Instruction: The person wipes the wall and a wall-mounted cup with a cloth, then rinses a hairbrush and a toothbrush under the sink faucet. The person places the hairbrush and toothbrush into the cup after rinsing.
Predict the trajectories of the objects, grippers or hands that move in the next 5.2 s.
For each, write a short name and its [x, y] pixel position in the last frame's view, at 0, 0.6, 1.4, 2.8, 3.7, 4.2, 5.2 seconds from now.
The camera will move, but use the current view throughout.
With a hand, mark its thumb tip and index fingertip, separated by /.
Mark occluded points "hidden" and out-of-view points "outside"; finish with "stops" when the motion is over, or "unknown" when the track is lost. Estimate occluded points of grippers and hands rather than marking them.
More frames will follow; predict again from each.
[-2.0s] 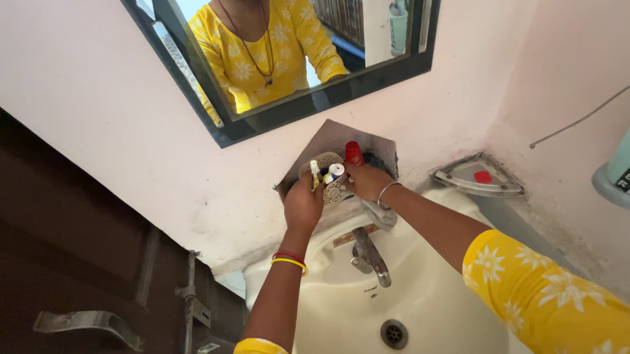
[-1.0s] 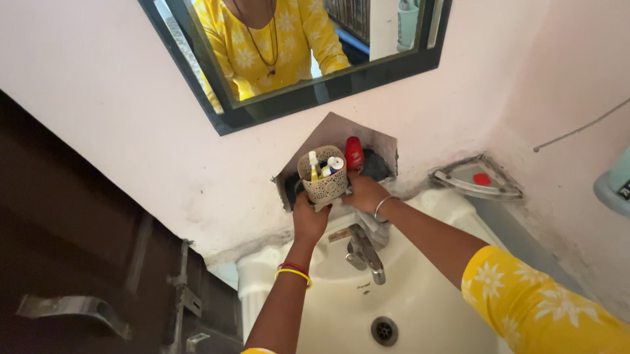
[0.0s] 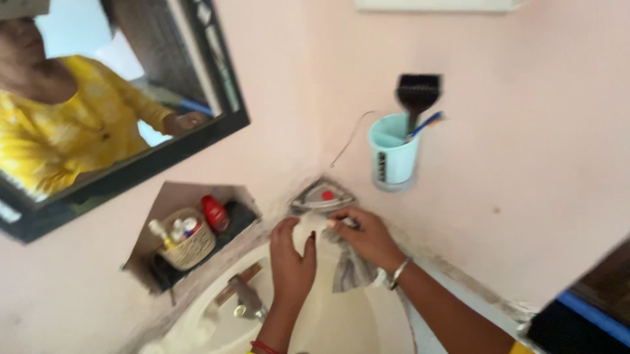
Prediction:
grey striped cloth: [350, 264] [461, 176] [446, 135] [420, 193] [410, 198] [408, 205] [406, 202]
black hair brush and toothbrushes bunch: [416, 110] [416, 110] [390, 84] [365, 122] [368, 118] stops
left hand: [311, 236]/[297, 219] [420, 140]/[412, 110] [406, 93]/[407, 83] [379, 130]/[374, 132] [379, 128]/[373, 131] [380, 127]/[374, 127] [383, 127]/[383, 128]
right hand: [331, 224]/[331, 220] [447, 129]/[458, 99] [418, 82]/[422, 76] [419, 172]/[419, 163] [424, 168]/[425, 145] [420, 160]/[432, 125] [418, 155]/[436, 119]

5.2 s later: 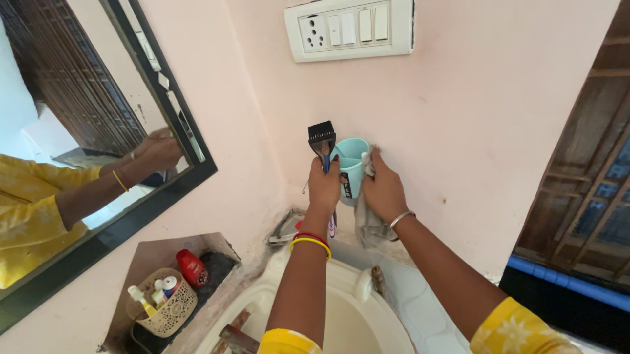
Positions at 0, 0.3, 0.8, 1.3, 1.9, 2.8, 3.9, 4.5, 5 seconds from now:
grey striped cloth: [369, 221] [375, 247] [375, 246] [376, 235] [381, 245] [361, 177] [355, 185] [356, 184] [366, 190]
right hand: [370, 178]/[378, 147] [368, 203]/[375, 173] [373, 213]/[377, 184] [373, 193]/[381, 164] [382, 215]/[382, 188] [375, 208]/[358, 177] [376, 204]/[358, 172] [375, 204]/[363, 166] [377, 207]/[371, 164]

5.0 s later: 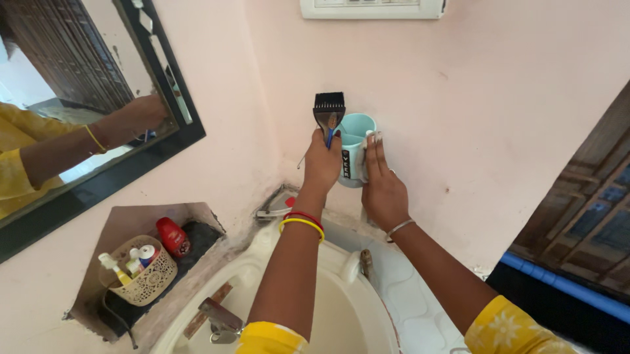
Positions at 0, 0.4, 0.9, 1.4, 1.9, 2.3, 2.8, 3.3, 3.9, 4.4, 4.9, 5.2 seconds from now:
grey striped cloth: [364, 167] [363, 196] [363, 234] [372, 232] [369, 231] [358, 211] [363, 240] [366, 237] [346, 195] [359, 289] [348, 342] [347, 344]
black hair brush and toothbrushes bunch: [328, 128] [327, 127] [327, 126] [327, 128] [327, 127] [328, 129] [327, 127] [326, 126] [327, 126] [300, 229] [307, 281] [313, 286]
left hand: [337, 133]/[330, 133] [336, 135]/[329, 134] [335, 132]/[330, 136] [336, 133]/[329, 136] [337, 131]/[330, 137] [336, 133]/[329, 139] [336, 136]/[330, 134] [334, 134]/[329, 134] [335, 132]/[329, 134] [319, 235]/[318, 231] [324, 287]/[325, 291] [319, 298]/[315, 305]
right hand: [374, 186]/[373, 140] [370, 201]/[376, 157] [365, 203]/[379, 158] [367, 191]/[381, 156] [363, 178]/[378, 146] [360, 167]/[386, 126] [364, 198]/[378, 164] [367, 195]/[376, 166] [355, 224]/[336, 197] [350, 242]/[336, 228] [346, 285]/[333, 282] [324, 293]/[315, 286]

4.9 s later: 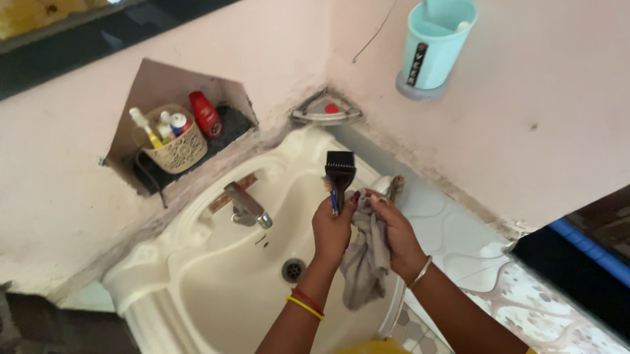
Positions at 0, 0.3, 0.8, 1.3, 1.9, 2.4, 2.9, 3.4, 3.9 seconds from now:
grey striped cloth: [365, 254] [365, 256] [357, 229] [345, 155] [400, 153] [395, 162] [386, 167] [381, 158] [378, 152]
black hair brush and toothbrushes bunch: [338, 187] [343, 193] [371, 174] [516, 9] [479, 6] [484, 1] [478, 7] outside outside
left hand: [355, 197]/[353, 202] [346, 207]/[340, 212] [350, 221]/[344, 223] [339, 106]/[338, 102] [396, 65]/[399, 45] [405, 81]/[411, 47] [390, 94]/[393, 62] [389, 86]/[395, 55] [389, 86]/[395, 57]
right hand: [378, 201]/[364, 195] [354, 203]/[344, 194] [367, 176]/[352, 182] [489, 31]/[508, 14] [460, 33]/[474, 11] [463, 43]/[477, 23] [461, 44]/[472, 21] [480, 7]/outside outside

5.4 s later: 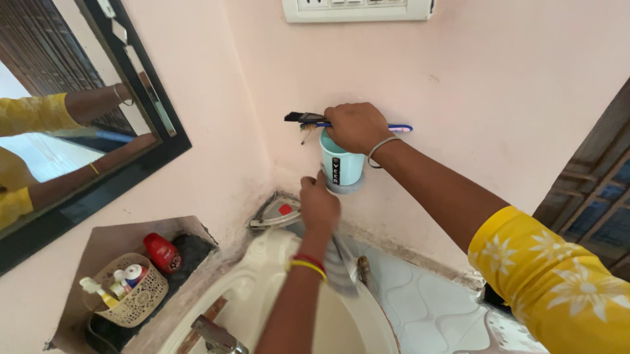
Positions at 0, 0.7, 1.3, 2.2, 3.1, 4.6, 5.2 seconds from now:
grey striped cloth: [340, 258] [331, 250] [337, 242] [336, 257] [369, 257] [326, 220] [329, 208]
left hand: [324, 191]/[322, 172] [325, 191]/[320, 170] [328, 189]/[324, 165] [357, 210]/[338, 184] [351, 185]/[326, 157] [319, 187]/[322, 161] [317, 177]/[319, 147]

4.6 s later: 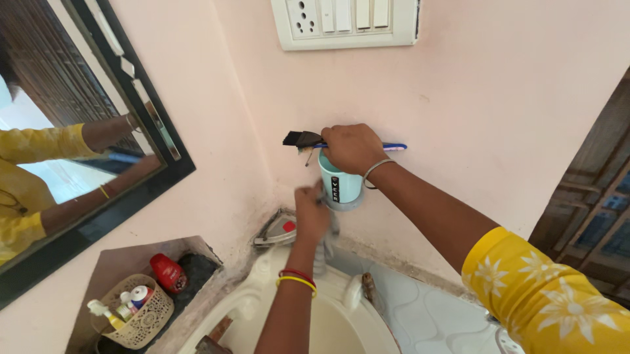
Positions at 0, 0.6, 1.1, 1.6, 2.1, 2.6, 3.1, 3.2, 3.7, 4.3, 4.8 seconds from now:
grey striped cloth: [326, 236] [328, 224] [327, 231] [334, 229] [341, 228] [350, 262] [327, 249] [332, 264] [277, 301] outside [287, 336]
black hair brush and toothbrushes bunch: [321, 143] [319, 142] [320, 142] [321, 142] [323, 142] [323, 141] [324, 137] [323, 138] [268, 157] [281, 296] [280, 289]
left hand: [319, 204]/[321, 178] [316, 194]/[317, 165] [316, 198]/[319, 168] [319, 192]/[319, 161] [326, 197]/[319, 166] [337, 202]/[321, 167] [318, 207]/[321, 181] [314, 211]/[313, 186] [254, 273]/[242, 264] [242, 349]/[242, 330] outside/[289, 347]
right hand: [325, 149]/[331, 142] [325, 150]/[330, 143] [326, 150]/[331, 143] [326, 151]/[331, 142] [328, 149]/[332, 143] [327, 151]/[332, 142] [328, 146]/[333, 138] [328, 146]/[332, 137] [275, 167]/[282, 164] [273, 299]/[275, 303] [271, 288]/[270, 290]

